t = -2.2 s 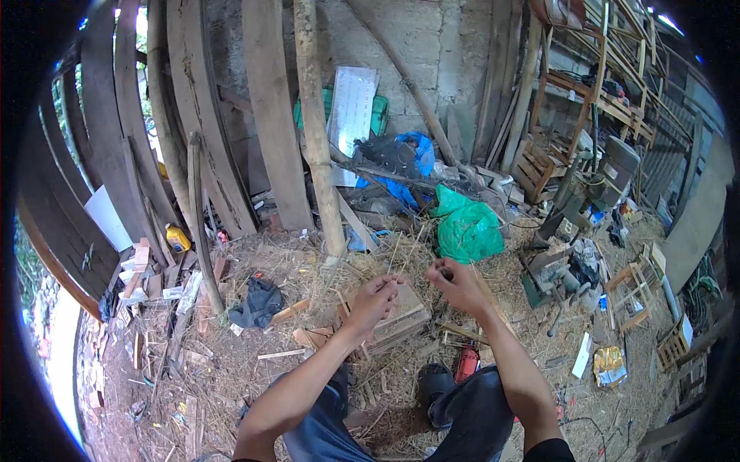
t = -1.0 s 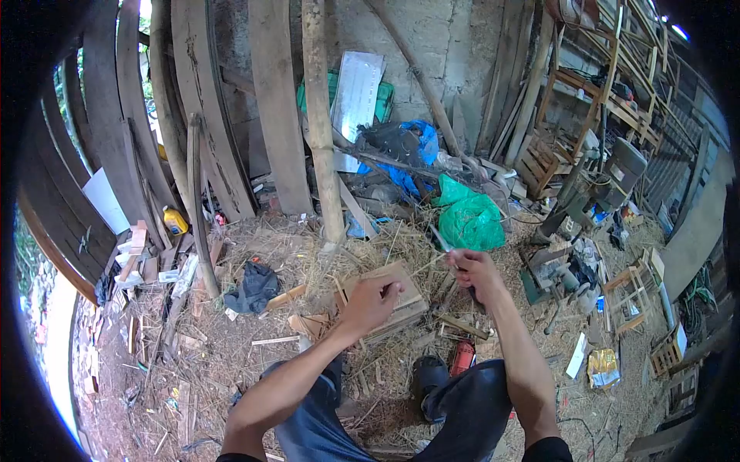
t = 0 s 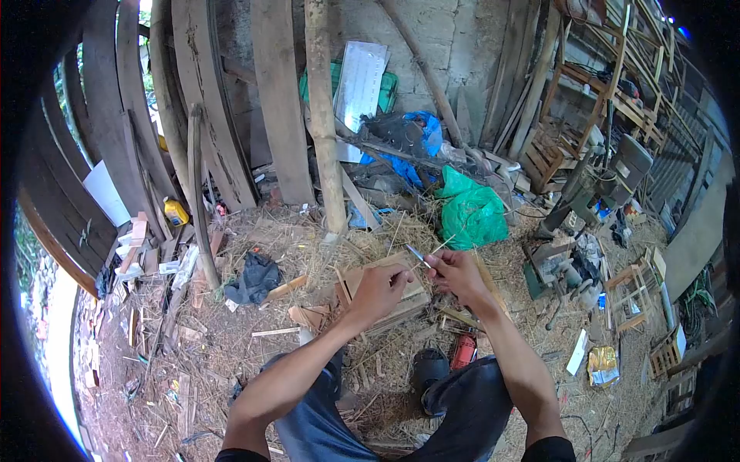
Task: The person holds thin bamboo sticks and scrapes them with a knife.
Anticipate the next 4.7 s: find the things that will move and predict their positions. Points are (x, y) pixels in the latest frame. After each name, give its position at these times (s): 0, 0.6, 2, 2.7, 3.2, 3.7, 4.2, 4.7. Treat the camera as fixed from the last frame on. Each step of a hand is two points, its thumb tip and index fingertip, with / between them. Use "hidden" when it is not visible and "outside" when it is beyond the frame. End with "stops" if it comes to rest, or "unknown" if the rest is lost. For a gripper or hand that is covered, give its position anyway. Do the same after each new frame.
knife with dark handle: (439, 275) (432, 286) (427, 284) (427, 280) (491, 275) (430, 274) (454, 264) (424, 282)
left hand: (408, 274)/(409, 276) (408, 271)/(410, 266) (399, 272)/(400, 267) (399, 273)/(399, 268) (382, 276)/(383, 275) (400, 268)/(403, 267) (397, 276)/(400, 278) (398, 270)/(398, 266)
right hand: (429, 255)/(428, 269) (425, 263)/(415, 264) (414, 260)/(413, 272) (424, 257)/(419, 265) (488, 239)/(481, 240) (422, 249)/(413, 251) (444, 242)/(440, 249) (415, 257)/(410, 264)

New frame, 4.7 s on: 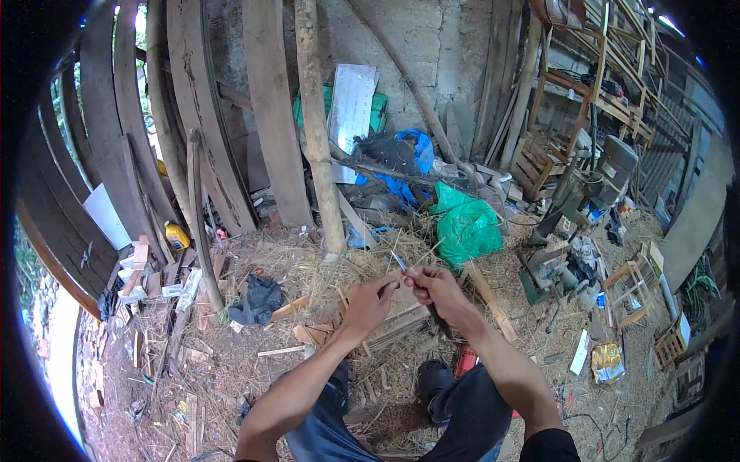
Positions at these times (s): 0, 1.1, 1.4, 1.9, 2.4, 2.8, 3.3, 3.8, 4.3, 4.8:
knife with dark handle: (422, 293) (471, 276) (430, 283) (447, 276) (424, 288) (436, 281) (424, 297) (470, 269) (448, 282) (415, 300)
thin bamboo stick: (416, 263) (404, 261) (422, 262) (422, 266) (424, 261) (422, 265) (417, 270) (410, 266) (405, 271) (399, 273)
left hand: (397, 284)/(397, 280) (385, 285)/(384, 281) (401, 283)/(399, 276) (399, 286)/(400, 282) (398, 285)/(402, 277) (396, 289)/(400, 281) (394, 289)/(399, 279) (382, 287)/(382, 280) (385, 279)/(383, 275) (391, 265)/(394, 268)
right hand: (412, 271)/(408, 278) (464, 256)/(459, 253) (421, 263)/(418, 272) (435, 258)/(431, 269) (415, 271)/(414, 281) (424, 263)/(424, 273) (418, 275)/(415, 283) (463, 250)/(460, 255) (429, 264)/(431, 266) (403, 274)/(400, 277)

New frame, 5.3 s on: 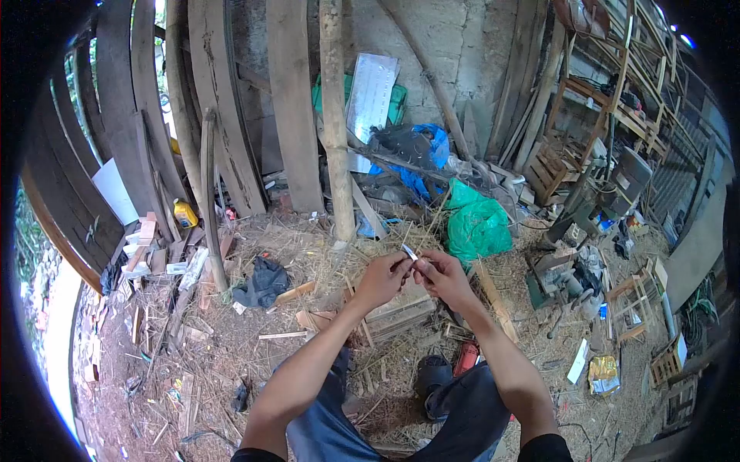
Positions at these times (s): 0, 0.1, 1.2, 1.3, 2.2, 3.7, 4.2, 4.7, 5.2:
knife with dark handle: (431, 277) (433, 280) (446, 278) (446, 279) (431, 283) (469, 271) (489, 264) (445, 278) (438, 278)
thin bamboo stick: (428, 233) (432, 236) (448, 251) (448, 251) (446, 247) (453, 254) (451, 256) (452, 243) (442, 245)
left hand: (411, 263)/(411, 271) (412, 265)/(413, 269) (411, 279)/(413, 278) (411, 279)/(412, 280) (406, 278)/(405, 274) (407, 280)/(409, 277) (402, 278)/(406, 274) (413, 272)/(414, 269) (410, 272)/(410, 272)
right hand: (421, 261)/(413, 261) (423, 261)/(414, 262) (439, 257)/(433, 266) (437, 257)/(434, 267) (426, 263)/(419, 272) (461, 248)/(456, 257) (488, 236)/(480, 242) (433, 254)/(431, 265) (429, 256)/(425, 266)

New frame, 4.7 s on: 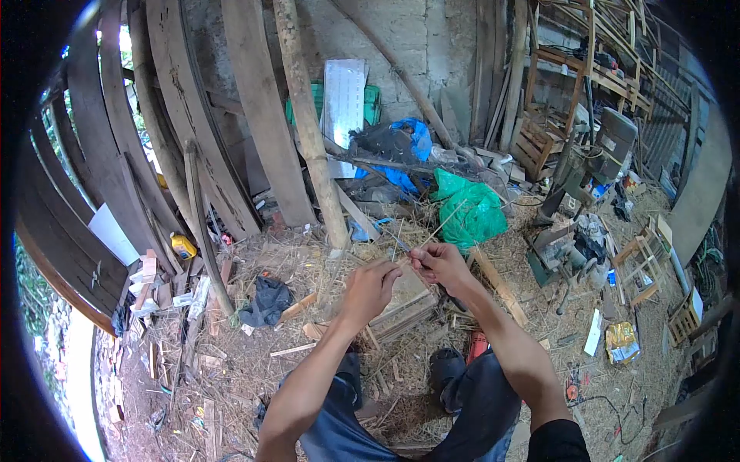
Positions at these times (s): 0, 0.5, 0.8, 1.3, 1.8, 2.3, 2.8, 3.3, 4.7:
knife with dark handle: (430, 273) (424, 274) (456, 259) (419, 276) (425, 277) (439, 268) (422, 281) (443, 275) (439, 264)
thin bamboo stick: (431, 237) (421, 240) (425, 245) (423, 236) (428, 242) (425, 247) (426, 237) (425, 251) (369, 327)
left hand: (396, 272)/(397, 268) (393, 273)/(393, 272) (389, 280)/(389, 279) (397, 269)/(397, 267) (404, 274)/(403, 270) (399, 277)/(399, 276) (396, 271)/(401, 279) (393, 281)/(400, 290) (391, 266)/(397, 256)
right hand: (415, 251)/(414, 262) (411, 253)/(409, 264) (444, 238)/(438, 242) (410, 261)/(404, 265) (416, 261)/(411, 269) (424, 250)/(423, 258) (409, 264)/(401, 267) (428, 249)/(426, 260) (433, 246)/(425, 254)

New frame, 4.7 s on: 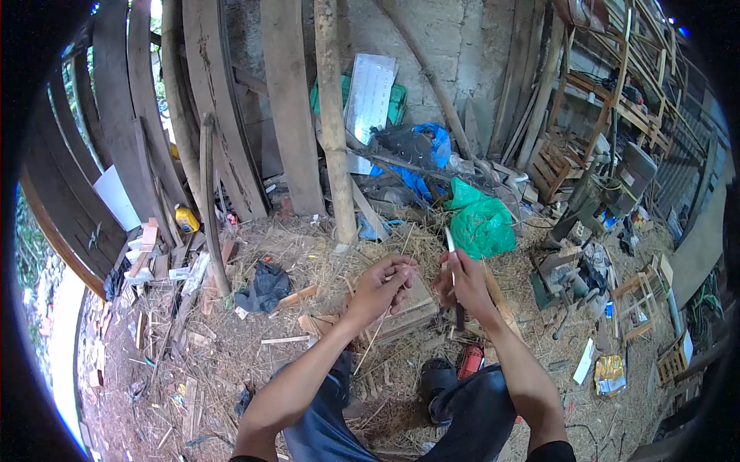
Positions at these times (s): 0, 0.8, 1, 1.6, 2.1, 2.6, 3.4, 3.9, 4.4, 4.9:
knife with dark handle: (454, 275) (434, 256) (436, 265) (442, 267) (439, 274) (501, 259) (450, 270) (464, 263) (467, 243) (487, 238)
thin bamboo stick: (377, 330) (372, 329) (371, 329) (382, 342) (383, 346) (372, 345) (377, 339) (378, 334) (374, 328) (419, 266)
left hand: (408, 272)/(415, 262) (398, 265)/(406, 248) (400, 264)/(410, 252) (417, 277)/(427, 265) (420, 280)/(429, 261) (408, 281)/(419, 264) (411, 270)/(423, 256) (411, 271)/(420, 255) (416, 268)/(420, 274) (400, 278)/(397, 276)
right hand: (451, 256)/(441, 263) (434, 281)/(438, 247) (432, 275)/(441, 271) (450, 261)/(456, 265) (447, 273)/(447, 270) (493, 269)/(499, 274) (459, 268)/(462, 268) (469, 270)/(474, 271) (454, 254)/(453, 260) (482, 239)/(473, 249)

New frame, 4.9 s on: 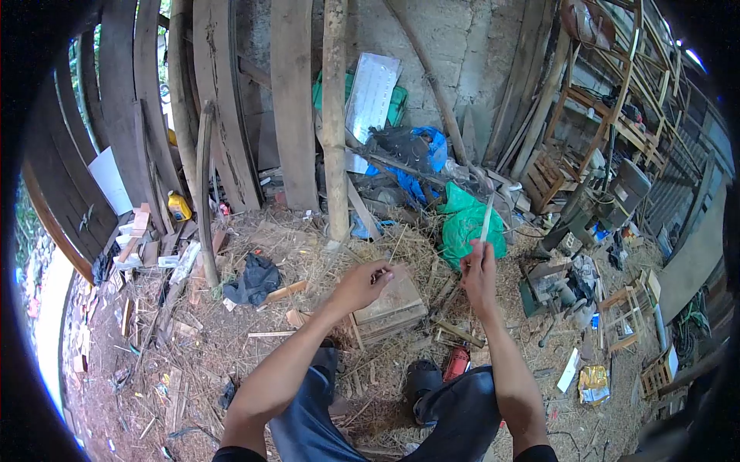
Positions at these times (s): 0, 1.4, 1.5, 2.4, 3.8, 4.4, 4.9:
knife with dark handle: (482, 243) (435, 255) (439, 254) (458, 244) (434, 254) (429, 256) (418, 264)
thin bamboo stick: (414, 266) (421, 256) (423, 256) (434, 259) (435, 246) (428, 247) (404, 254)
left hand: (395, 277)/(392, 275) (402, 271)/(402, 268) (402, 271)/(401, 268) (406, 274)/(407, 270) (397, 267)/(400, 263) (395, 264)/(397, 262) (394, 257)/(393, 256)
right hand: (478, 243)/(468, 252) (439, 258)/(433, 274) (437, 259)/(433, 274) (458, 246)/(445, 250) (443, 255)/(435, 271) (429, 262)/(427, 275) (407, 279)/(411, 276)

